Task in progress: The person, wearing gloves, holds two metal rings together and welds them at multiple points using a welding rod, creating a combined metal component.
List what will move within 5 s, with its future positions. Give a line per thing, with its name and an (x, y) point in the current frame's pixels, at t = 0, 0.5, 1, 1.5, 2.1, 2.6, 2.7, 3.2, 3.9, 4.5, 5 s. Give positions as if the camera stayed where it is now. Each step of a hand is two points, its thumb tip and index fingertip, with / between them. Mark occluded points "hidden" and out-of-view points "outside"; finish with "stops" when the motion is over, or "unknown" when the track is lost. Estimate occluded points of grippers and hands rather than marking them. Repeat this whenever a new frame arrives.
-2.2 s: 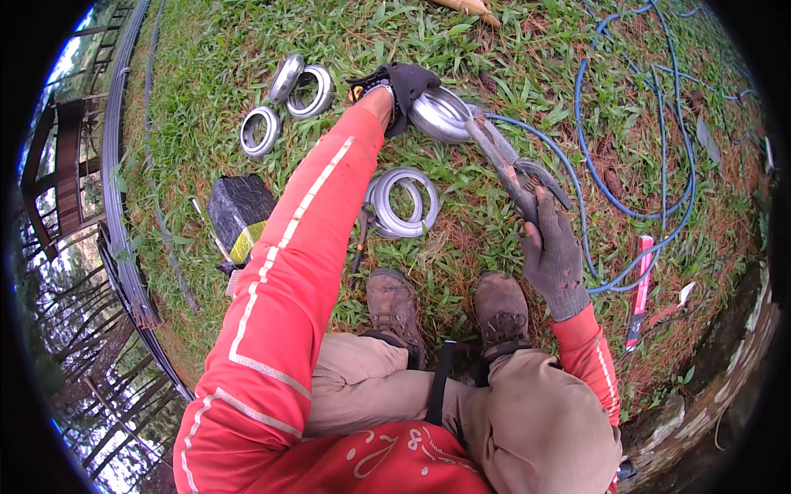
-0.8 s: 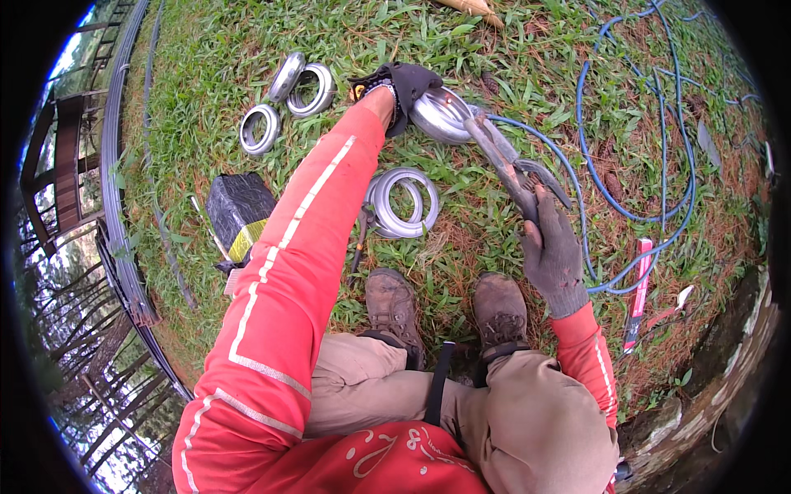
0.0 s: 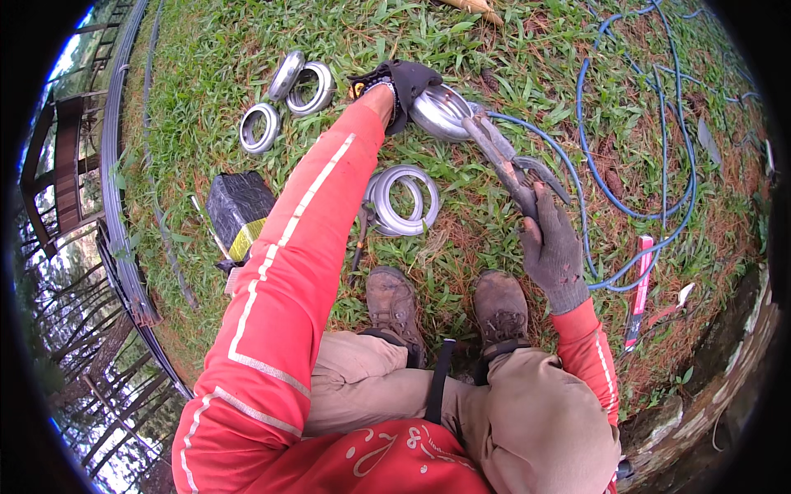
welding electrode holder with rod: (509, 168) (488, 179) (515, 166) (510, 167) stops

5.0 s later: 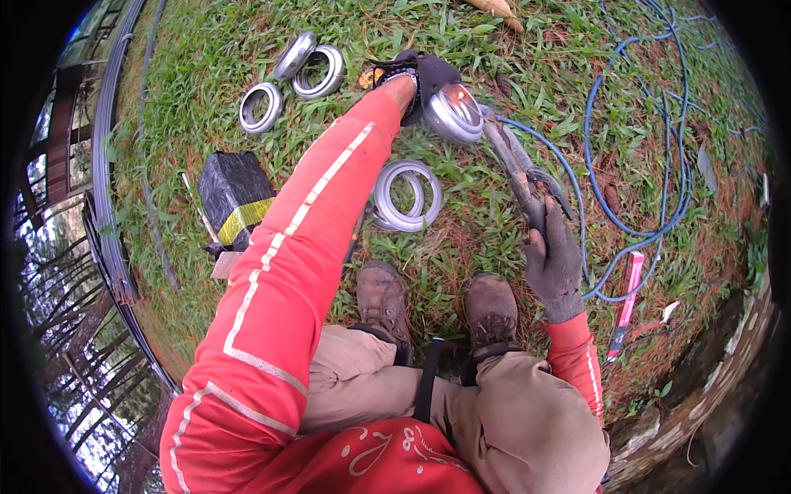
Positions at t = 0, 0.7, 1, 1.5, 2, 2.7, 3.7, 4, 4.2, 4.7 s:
pair of silver metal rings: (452, 112) (455, 113) (449, 114) (454, 135) (508, 272) (538, 264) (552, 260) (526, 268) (514, 251) (547, 205)
welding electrode holder with rod: (523, 177) (544, 187) (599, 193) (576, 222) (629, 243) stops
left hand: (439, 91)/(454, 79) (436, 98)/(453, 81) (435, 97)/(453, 78) (456, 96)/(472, 83) (555, 253)/(580, 183) (522, 268)/(556, 184) (544, 270)/(586, 182) (526, 248)/(541, 184) (515, 222)/(521, 183) (552, 166)/(563, 157)
right hand: (535, 234)/(551, 198) (552, 244)/(572, 212) (585, 238)/(610, 216) (569, 273)/(580, 258) (585, 273)/(590, 208) (535, 275)/(575, 208) (566, 275)/(612, 247) (558, 256)/(607, 207) (561, 237)/(579, 192) (601, 234)/(590, 212)

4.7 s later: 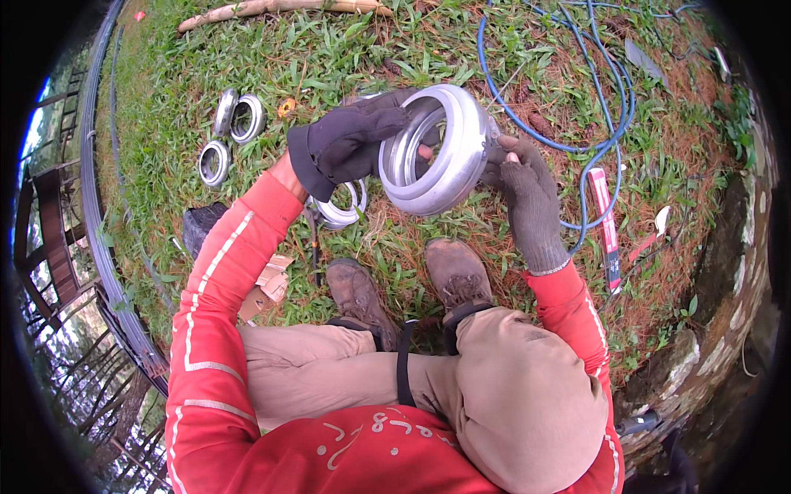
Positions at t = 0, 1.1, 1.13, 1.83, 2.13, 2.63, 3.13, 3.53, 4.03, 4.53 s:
pair of silver metal rings: (434, 149) (511, 88) (510, 87) (429, 122) (386, 120) (383, 114) (386, 113) (382, 116) (371, 115) (374, 110)
welding electrode holder with rod: (493, 130) (493, 130) (493, 130) (493, 130) (503, 163) (488, 159) (482, 155) (485, 155) (470, 137) (326, 135)
left hand: (401, 111)/(432, 100) (471, 99)/(522, 106) (469, 98)/(520, 103) (397, 108)/(421, 111) (364, 105)/(383, 108) (358, 95)/(377, 104) (362, 96)/(380, 106) (361, 93)/(377, 102) (346, 90)/(362, 101) (350, 86)/(364, 97)
right hand: (509, 154)/(498, 140) (514, 158)/(544, 119) (513, 160)/(545, 118) (558, 189)/(568, 169) (529, 222)/(549, 202) (521, 226)/(538, 201) (517, 222)/(535, 196) (523, 218)/(538, 197) (506, 229)/(529, 205) (491, 190)/(504, 152)

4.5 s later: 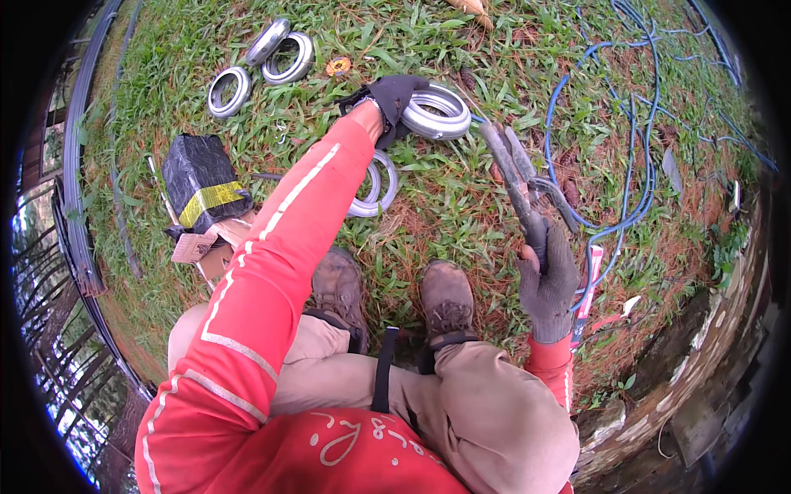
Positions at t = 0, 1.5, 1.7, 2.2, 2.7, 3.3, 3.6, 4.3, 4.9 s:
welding electrode holder with rod: (523, 188) (490, 173) (492, 171) (488, 174) (489, 173) (489, 171) (489, 172) (486, 173) (502, 182)
left hand: (422, 77)/(432, 95) (423, 76)/(434, 89) (422, 77)/(435, 90) (420, 69)/(441, 73) (421, 77)/(434, 94) stops
right hand: (529, 246)/(552, 217) (506, 217)/(523, 187) (509, 216)/(525, 187) (505, 216)/(521, 188) (508, 218)/(524, 188) (507, 216)/(521, 187) (507, 216)/(523, 187) (506, 218)/(523, 187) (517, 229)/(535, 199)

